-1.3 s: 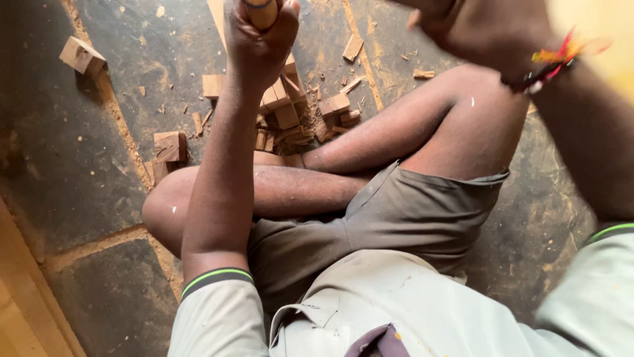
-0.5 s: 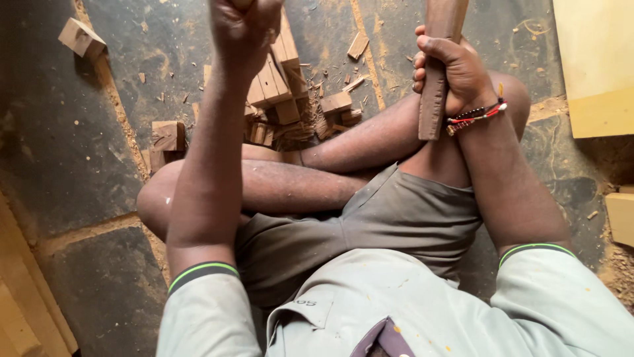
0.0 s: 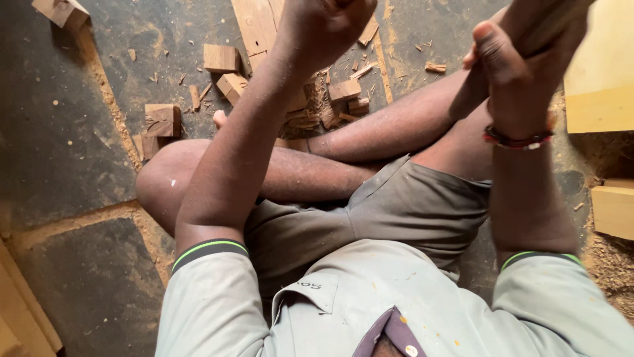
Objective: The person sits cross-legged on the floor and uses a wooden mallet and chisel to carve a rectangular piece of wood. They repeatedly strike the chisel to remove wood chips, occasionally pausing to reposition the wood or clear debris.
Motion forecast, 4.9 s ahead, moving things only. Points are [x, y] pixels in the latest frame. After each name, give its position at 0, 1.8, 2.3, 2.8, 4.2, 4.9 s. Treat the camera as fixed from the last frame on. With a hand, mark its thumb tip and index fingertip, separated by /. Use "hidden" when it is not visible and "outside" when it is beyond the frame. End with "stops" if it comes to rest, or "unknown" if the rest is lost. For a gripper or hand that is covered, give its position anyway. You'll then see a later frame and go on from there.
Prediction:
chisel with wooden handle and blue band: hidden [293, 4] [331, 5] [325, 44] [312, 56] [306, 48]
club-shaped wooden mallet: [530, 30] hidden [437, 17] [455, 34] [402, 43] [377, 61]

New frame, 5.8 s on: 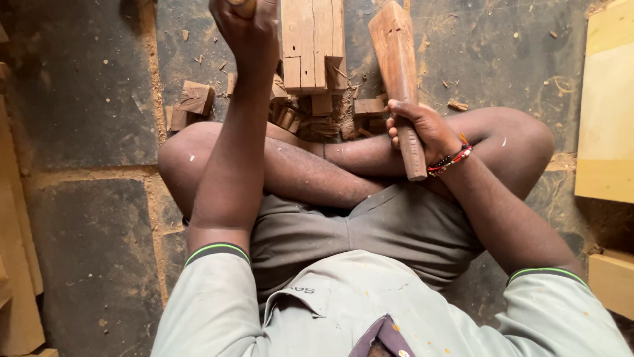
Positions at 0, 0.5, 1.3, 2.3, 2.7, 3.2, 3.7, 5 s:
chisel with wooden handle and blue band: [244, 8] [286, 41] [271, 44] [272, 16] [250, 9] [271, 15] hidden [322, 10]
club-shaped wooden mallet: [402, 89] [394, 88] [385, 89] [390, 94] [390, 90] [392, 83] [454, 51] outside
left hand: outside outside outside [289, 3]/outside outside outside outside [350, 9]/[337, 5]
right hand: [394, 104]/[391, 111] [380, 122]/[388, 116] [378, 124]/[384, 115] [383, 119]/[387, 118] [384, 116]/[387, 116] [387, 112]/[387, 110] [418, 114]/[436, 80] [476, 16]/outside

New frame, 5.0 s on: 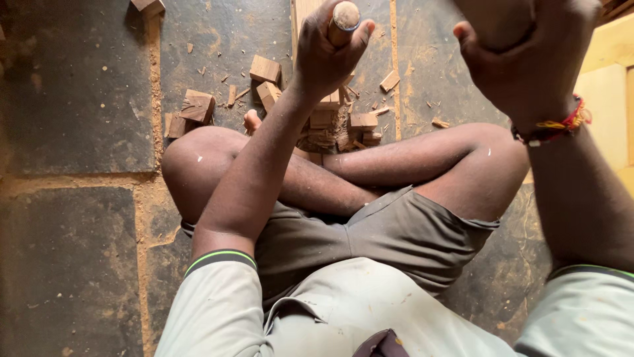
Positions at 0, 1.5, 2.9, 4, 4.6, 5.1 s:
chisel with wooden handle and blue band: [342, 26] [332, 14] [319, 22] [305, 21] [326, 1] [319, 26]
club-shaped wooden mallet: [495, 18] [433, 31] [377, 82] [377, 82] [395, 55] [403, 9]
left hand: [368, 27]/[356, 22] [356, 10]/[343, 9] [351, 11]/[338, 17] [336, 3]/[324, 34] outside/[347, 5] [354, 8]/[344, 15]
right hand: [487, 41]/[498, 23] [436, 72]/[462, 33] [363, 119]/[369, 105] [365, 118]/[371, 98] [376, 106]/[387, 86] [484, 31]/[502, 16]

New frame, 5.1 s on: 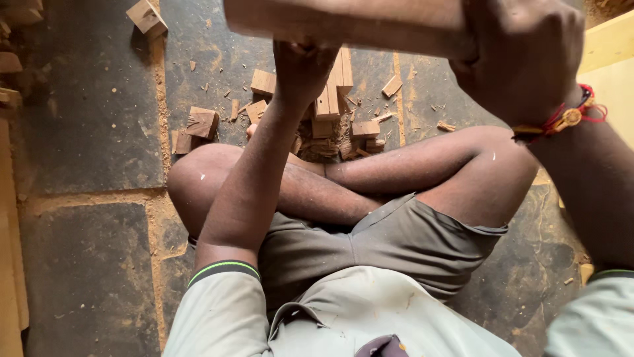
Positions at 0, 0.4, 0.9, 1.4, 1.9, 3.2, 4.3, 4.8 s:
chisel with wooden handle and blue band: [307, 47] [313, 20] [313, 30] [319, 33] [320, 40] [278, 63] [308, 41] [299, 58]
club-shaped wooden mallet: [386, 24] [495, 49] [497, 55] [502, 51] [501, 45] [364, 79] [391, 65] [379, 44]
left hand: [340, 26]/[330, 34] [342, 22]/[326, 25] [340, 28]/[326, 29] [346, 26]/[332, 33] [342, 33]/[331, 36] [260, 25]/[268, 36] [333, 33]/[325, 32] [326, 38]/[311, 33]
right hand: [470, 38]/[486, 22] [485, 32]/[504, 13] [485, 37]/[500, 14] [483, 38]/[500, 12] [474, 33]/[491, 1] [360, 135]/[369, 122] [371, 109]/[385, 88] [443, 60]/[442, 19]

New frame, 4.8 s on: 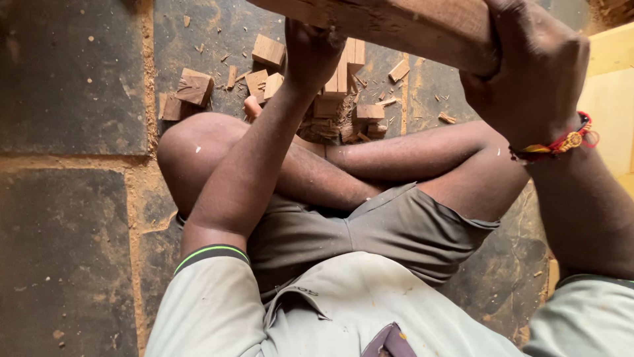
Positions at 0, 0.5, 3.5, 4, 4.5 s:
chisel with wooden handle and blue band: [317, 31] hidden hidden hidden [297, 53]
club-shaped wooden mallet: [416, 26] [578, 43] [406, 102] [483, 101] [440, 65]
left hand: [350, 12]/[334, 4] outside/[333, 13] unknown
right hand: [480, 53]/[493, 7] [523, 71]/[533, 68] [385, 103]/[386, 90] [434, 123]/[457, 106] [416, 84]/[421, 83]

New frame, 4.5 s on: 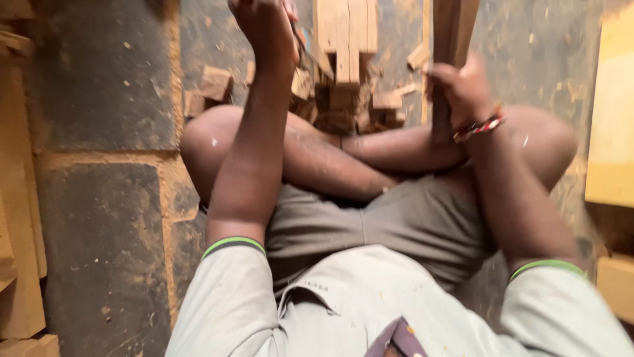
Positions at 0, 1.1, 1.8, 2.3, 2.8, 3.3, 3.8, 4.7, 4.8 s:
chisel with wooden handle and blue band: [300, 42] outside [257, 13] [249, 39] stops
club-shaped wooden mallet: [451, 45] [432, 46] [424, 41] [413, 24] stops
rectangular wooden beam with tenon ends: [347, 22] [347, 22] [347, 22] outside outside outside outside outside outside
left hand: outside outside [263, 32]/[248, 8] [318, 8]/outside [331, 16]/outside [339, 21]/outside outside [359, 31]/outside [353, 28]/outside
right hand: [427, 67]/[433, 65] [414, 92]/[434, 73] [398, 92]/[432, 52] [339, 1]/outside [345, 13]/[343, 14] [353, 12]/[350, 14] [363, 22]/[383, 5] [359, 44]/[373, 9] [361, 52]/[375, 19]

